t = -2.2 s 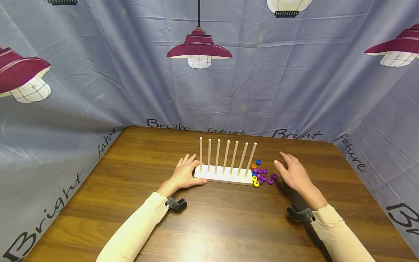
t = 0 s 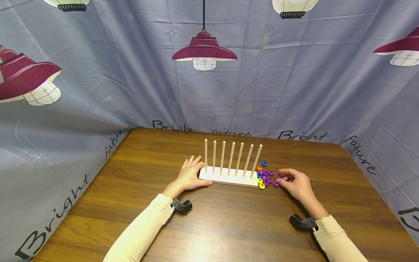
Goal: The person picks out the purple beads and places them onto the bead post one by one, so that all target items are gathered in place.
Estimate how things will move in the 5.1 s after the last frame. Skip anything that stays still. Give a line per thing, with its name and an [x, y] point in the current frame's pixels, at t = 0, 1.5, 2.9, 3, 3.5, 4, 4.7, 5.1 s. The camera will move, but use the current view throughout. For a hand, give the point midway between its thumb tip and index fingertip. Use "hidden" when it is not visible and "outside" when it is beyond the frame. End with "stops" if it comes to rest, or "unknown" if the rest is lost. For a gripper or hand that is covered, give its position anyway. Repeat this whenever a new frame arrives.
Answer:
purple bead: [280, 178] [280, 176] [273, 147] [272, 146] [268, 142] [263, 142] [260, 146] [261, 146]
right hand: [284, 177] [283, 177] [276, 149] [275, 148] [271, 142] [265, 142] [262, 147] [262, 148]

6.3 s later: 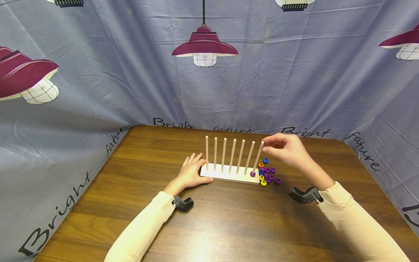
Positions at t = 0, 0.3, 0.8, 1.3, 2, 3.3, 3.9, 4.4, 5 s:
right hand: [267, 146] [272, 148] [280, 155] [283, 164] [284, 177] [284, 180] stops

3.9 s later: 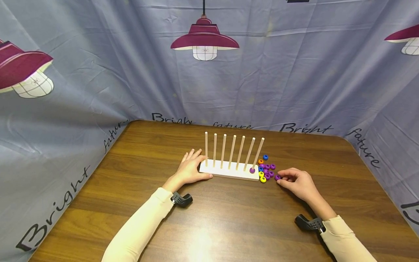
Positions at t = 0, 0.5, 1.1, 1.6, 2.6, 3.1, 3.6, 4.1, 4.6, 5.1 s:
purple bead: [278, 177] [278, 177] [278, 177] [278, 177] [280, 174] [275, 166] [272, 154] [270, 145] [270, 138] [266, 135]
right hand: [283, 179] [283, 178] [282, 178] [282, 178] [284, 175] [279, 166] [275, 156] [274, 145] [273, 138] [270, 135]

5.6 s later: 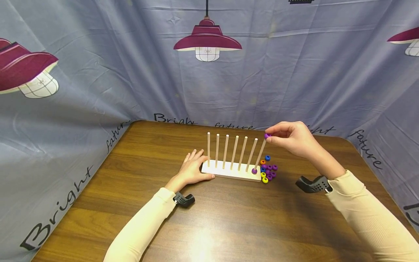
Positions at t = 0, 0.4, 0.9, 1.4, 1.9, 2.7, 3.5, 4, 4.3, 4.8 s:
purple bead: [267, 135] [266, 136] [265, 139] [255, 168] stops
right hand: [270, 136] [269, 137] [268, 140] [270, 141] [270, 142] [278, 147] [281, 158] [279, 163] [280, 165] [279, 167]

